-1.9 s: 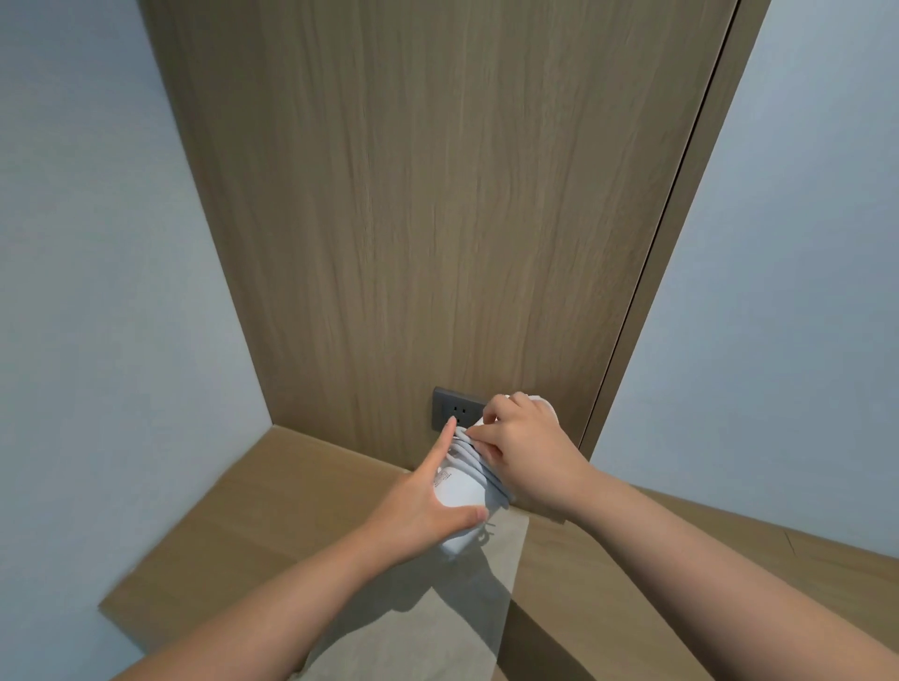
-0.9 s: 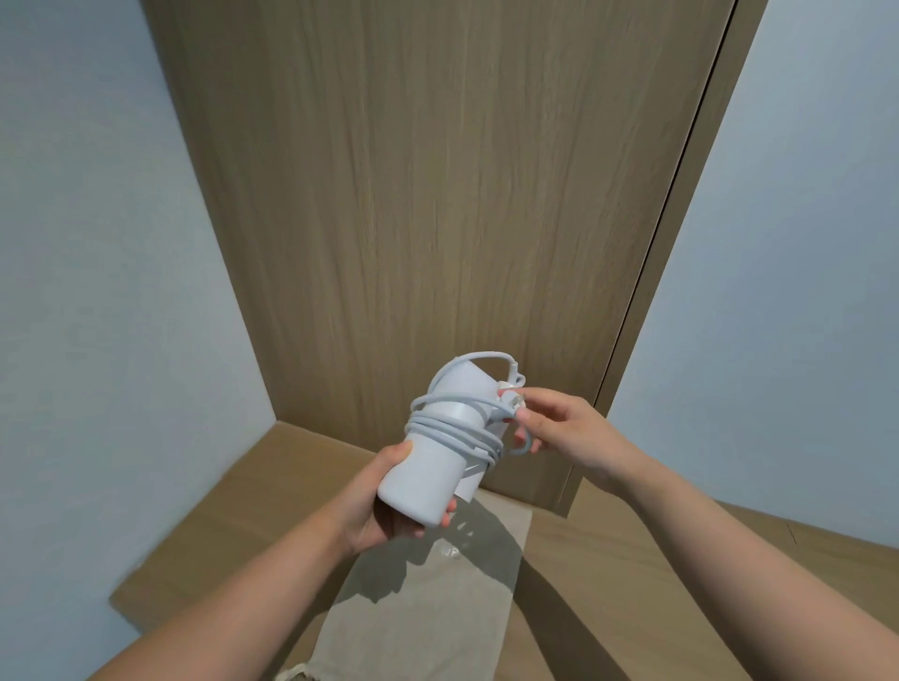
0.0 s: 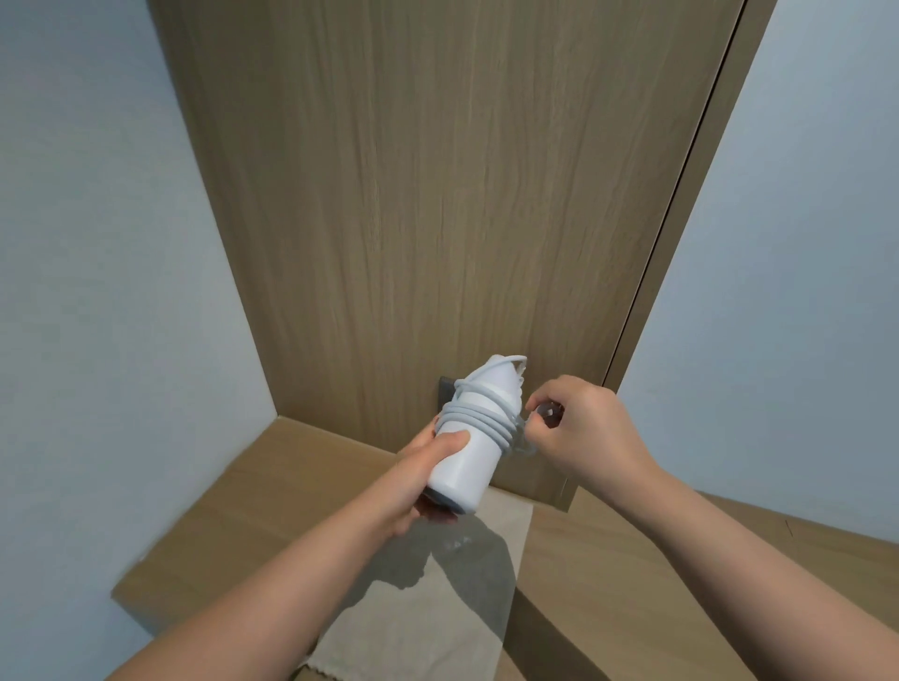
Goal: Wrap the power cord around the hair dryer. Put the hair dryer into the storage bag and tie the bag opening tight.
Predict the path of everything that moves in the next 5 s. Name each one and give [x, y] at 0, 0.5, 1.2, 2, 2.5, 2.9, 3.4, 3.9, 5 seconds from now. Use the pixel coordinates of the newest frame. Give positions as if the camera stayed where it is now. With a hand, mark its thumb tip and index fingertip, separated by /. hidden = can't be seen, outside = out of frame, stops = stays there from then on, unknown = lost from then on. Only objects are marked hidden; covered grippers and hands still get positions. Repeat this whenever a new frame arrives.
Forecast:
white hair dryer with cord: [478, 428] [505, 449] [498, 460] [502, 477] [572, 532] [588, 559] [607, 548] [606, 565] [545, 551]
beige drawstring storage bag: [428, 590] [428, 590] [428, 590] [428, 590] [428, 590] [421, 591] [385, 557] [388, 544] [401, 555]
left hand: [469, 437]/[469, 424] [498, 497]/[479, 399] [461, 414]/[415, 390] [487, 439]/[483, 436] [453, 571]/[467, 523] [440, 601]/[429, 562] [450, 534]/[437, 531] [463, 587]/[473, 574] [462, 542]/[465, 547]
right hand: [533, 412]/[525, 413] [526, 431]/[525, 463] [507, 440]/[521, 438] [508, 450]/[519, 446] [590, 506]/[597, 517] [608, 536]/[616, 555] [627, 533]/[632, 549] [627, 553]/[631, 563] [574, 534]/[563, 546]

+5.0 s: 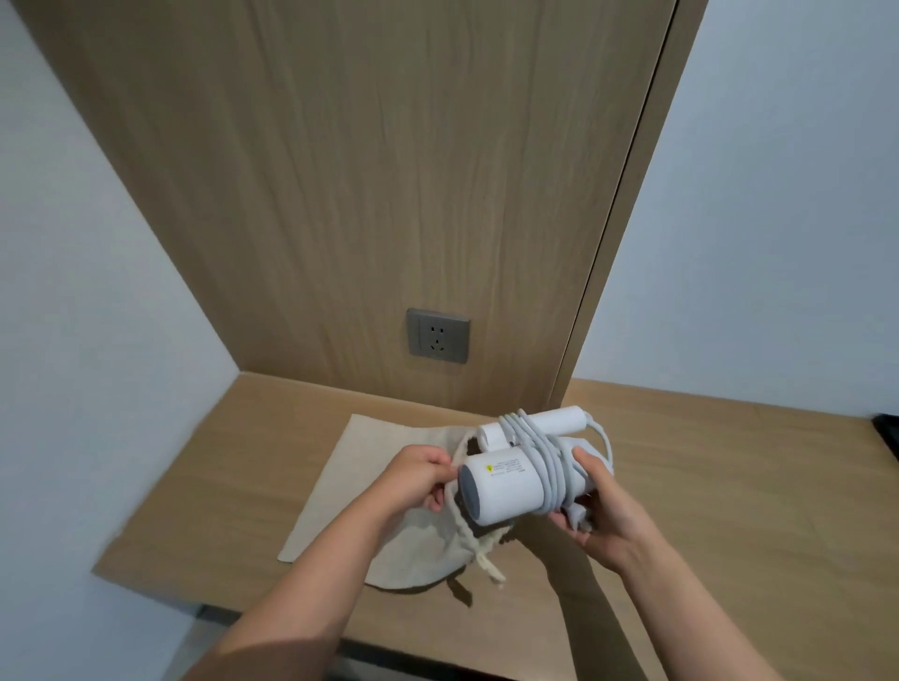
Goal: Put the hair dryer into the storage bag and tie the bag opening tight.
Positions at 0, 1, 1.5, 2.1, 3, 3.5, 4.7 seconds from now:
white hair dryer with cord: [534, 470] [518, 456] [500, 462] [498, 477] [494, 466] [495, 448] hidden
beige drawstring storage bag: [386, 498] [403, 485] [388, 485] [385, 484] [385, 478] [383, 475] [389, 486]
left hand: [450, 474]/[454, 478] [485, 442]/[479, 456] [470, 458]/[468, 466] [466, 509]/[453, 516] [477, 478]/[459, 485] [474, 450]/[475, 458] [422, 482]/[449, 445]
right hand: [563, 452]/[552, 464] [518, 450]/[524, 469] [501, 460]/[493, 470] [498, 481]/[504, 491] [522, 452]/[504, 471] [516, 457]/[509, 467] [474, 481]/[466, 488]

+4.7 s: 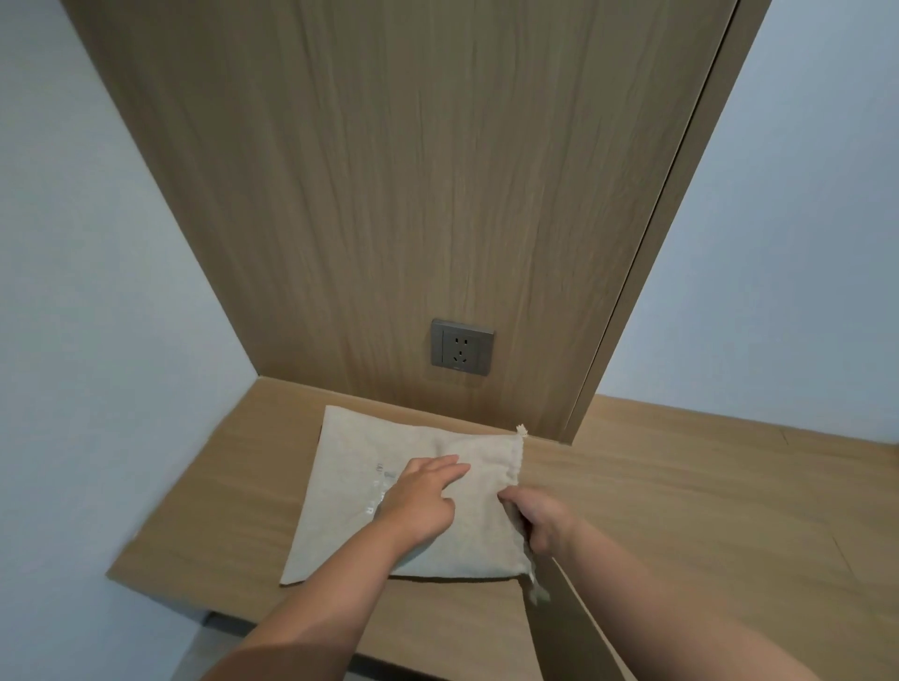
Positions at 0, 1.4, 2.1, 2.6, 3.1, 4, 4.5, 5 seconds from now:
beige drawstring storage bag: [410, 498] [521, 495] [496, 445] [488, 446] [498, 427] [513, 438] [492, 458] [476, 441]
left hand: [443, 496]/[470, 458] [488, 429]/[490, 407] [430, 357]/[427, 350] [411, 359]/[414, 368] [388, 323]/[402, 333] [495, 376]/[490, 378] [500, 367]/[500, 370] [393, 403]/[395, 406]
right hand: [494, 497]/[485, 503] [540, 434]/[539, 399] [578, 351]/[584, 358] [596, 381]/[615, 382] [592, 302]/[586, 313] [612, 251]/[580, 256] [545, 357]/[544, 382] [526, 337]/[529, 369]

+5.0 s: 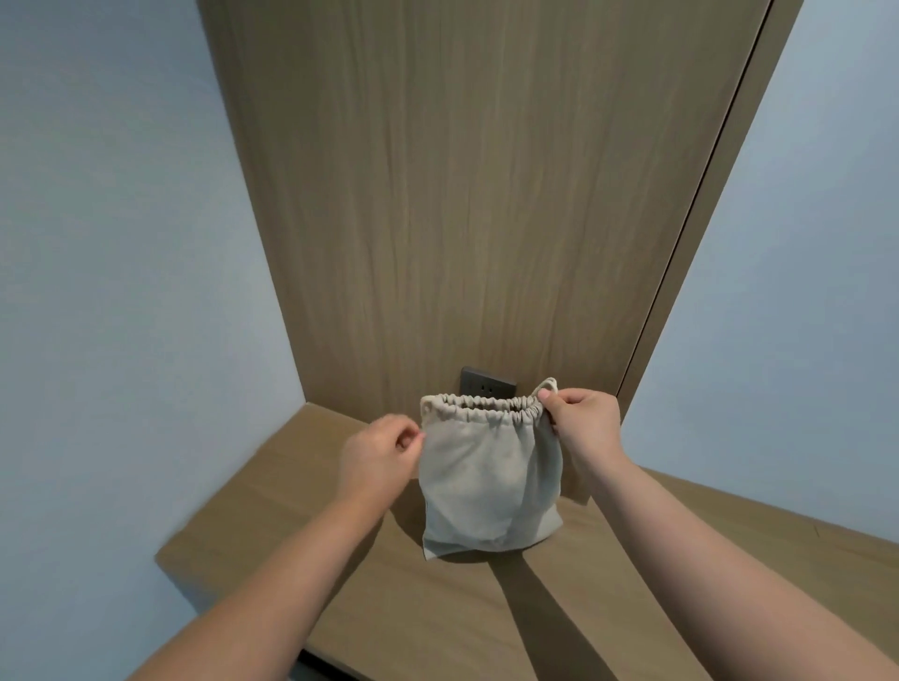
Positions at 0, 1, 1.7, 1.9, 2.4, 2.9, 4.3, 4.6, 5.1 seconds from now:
beige drawstring storage bag: [487, 477] [483, 464] [470, 480] [465, 477] [463, 479] [464, 479] [447, 431] [444, 459] [415, 516]
left hand: [419, 433]/[421, 436] [392, 365]/[415, 380] [483, 438]/[467, 411] [459, 430]/[452, 422] [446, 429]/[460, 411] [420, 402]/[426, 413] [385, 481]/[417, 497] [381, 469]/[397, 479] [368, 514]/[356, 488]
right hand: [541, 390]/[542, 418] [600, 368]/[586, 376] [528, 354]/[516, 368] [544, 352]/[521, 356] [495, 414]/[508, 425] [498, 403]/[522, 428] [471, 360]/[467, 373] [503, 403]/[494, 401] [492, 541]/[504, 521]

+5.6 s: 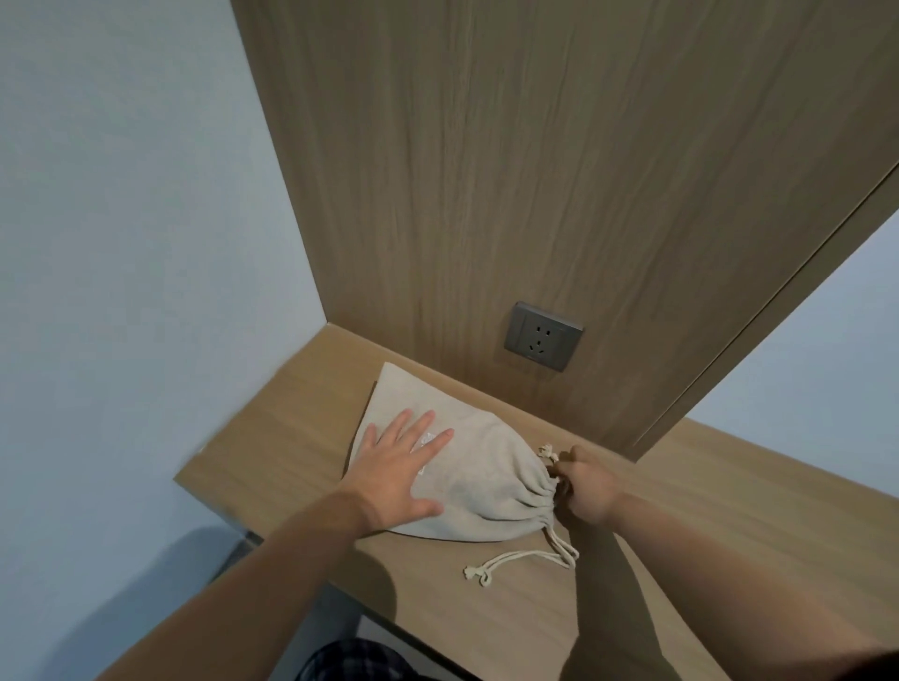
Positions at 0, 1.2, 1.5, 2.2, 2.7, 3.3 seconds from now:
beige drawstring storage bag: [452, 466] [449, 462] [436, 462] [382, 444] [379, 433] [307, 396]
left hand: [444, 498]/[451, 423] [418, 473]/[440, 407] [445, 475]/[448, 424] [400, 480]/[386, 407] [395, 471]/[379, 405] [309, 405]/[278, 372]
right hand: [565, 497]/[553, 487] [641, 511]/[634, 501] [503, 520]/[526, 454] [452, 427]/[448, 376] [485, 424]/[488, 433] [414, 388]/[416, 395]

